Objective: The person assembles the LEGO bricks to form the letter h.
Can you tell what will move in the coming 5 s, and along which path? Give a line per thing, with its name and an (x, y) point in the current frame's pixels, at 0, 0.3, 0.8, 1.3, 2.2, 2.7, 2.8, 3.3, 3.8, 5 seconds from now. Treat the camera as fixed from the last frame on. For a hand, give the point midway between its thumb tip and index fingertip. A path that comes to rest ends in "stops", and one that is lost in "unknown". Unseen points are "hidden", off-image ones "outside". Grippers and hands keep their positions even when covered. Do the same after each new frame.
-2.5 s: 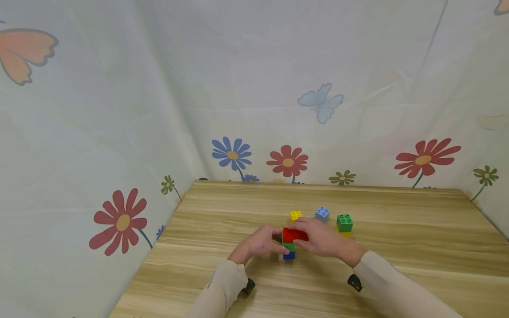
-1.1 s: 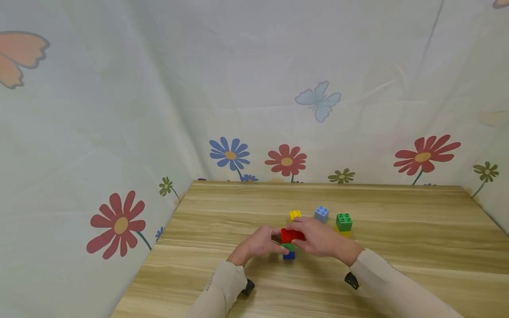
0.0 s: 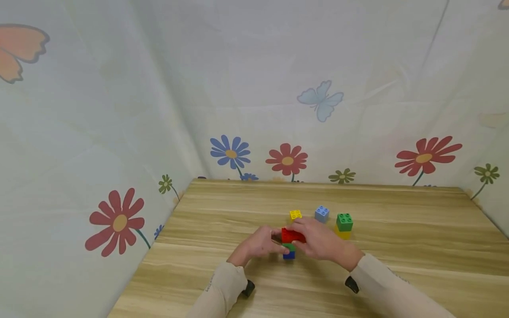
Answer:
green and yellow brick stack: (344, 225) (344, 225) (344, 225) (344, 225) (344, 225) (345, 227) (344, 227) (343, 227) (342, 230) (336, 235)
right hand: (283, 236) (283, 236) (288, 235) (304, 232) (326, 223) (332, 220) (332, 219) (333, 218) (331, 222) (324, 229)

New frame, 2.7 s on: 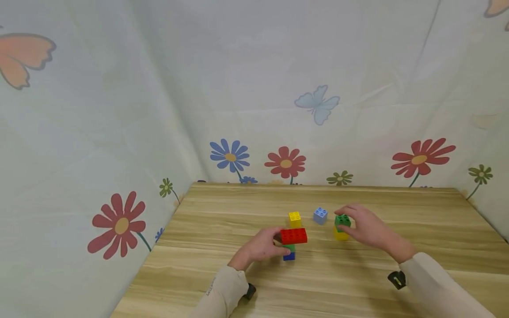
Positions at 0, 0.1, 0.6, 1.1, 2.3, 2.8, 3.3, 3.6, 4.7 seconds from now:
green and yellow brick stack: (342, 227) (341, 227) (341, 228) (340, 230) (334, 235) (332, 239) (328, 242) (324, 244) (316, 244)
left hand: (286, 242) (286, 241) (285, 240) (287, 238) (289, 237) (291, 236) (295, 237) stops
right hand: (330, 221) (330, 220) (331, 219) (329, 222) (323, 230) (320, 231) (317, 235) (313, 237) (306, 239)

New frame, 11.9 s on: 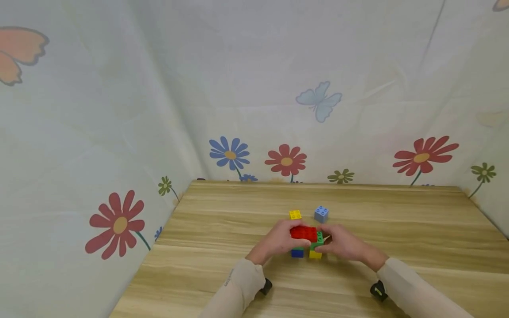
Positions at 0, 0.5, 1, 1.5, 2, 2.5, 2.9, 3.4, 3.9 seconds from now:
left hand: (305, 233) (296, 235) stops
right hand: (306, 241) (306, 240) (306, 243) (310, 241) (316, 235) (318, 221) (316, 210) (313, 212) (314, 217)

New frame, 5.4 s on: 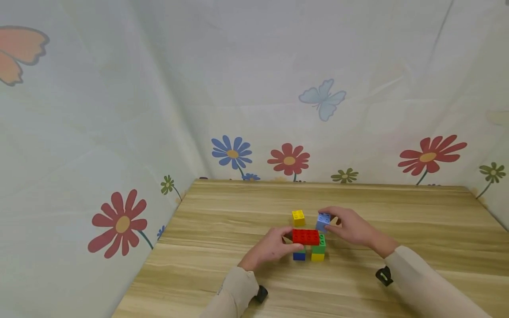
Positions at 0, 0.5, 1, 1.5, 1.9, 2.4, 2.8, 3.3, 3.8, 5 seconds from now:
light blue brick: (323, 222) (320, 218) (311, 226) (306, 228) stops
right hand: (314, 219) (311, 215) (301, 223) (298, 224) stops

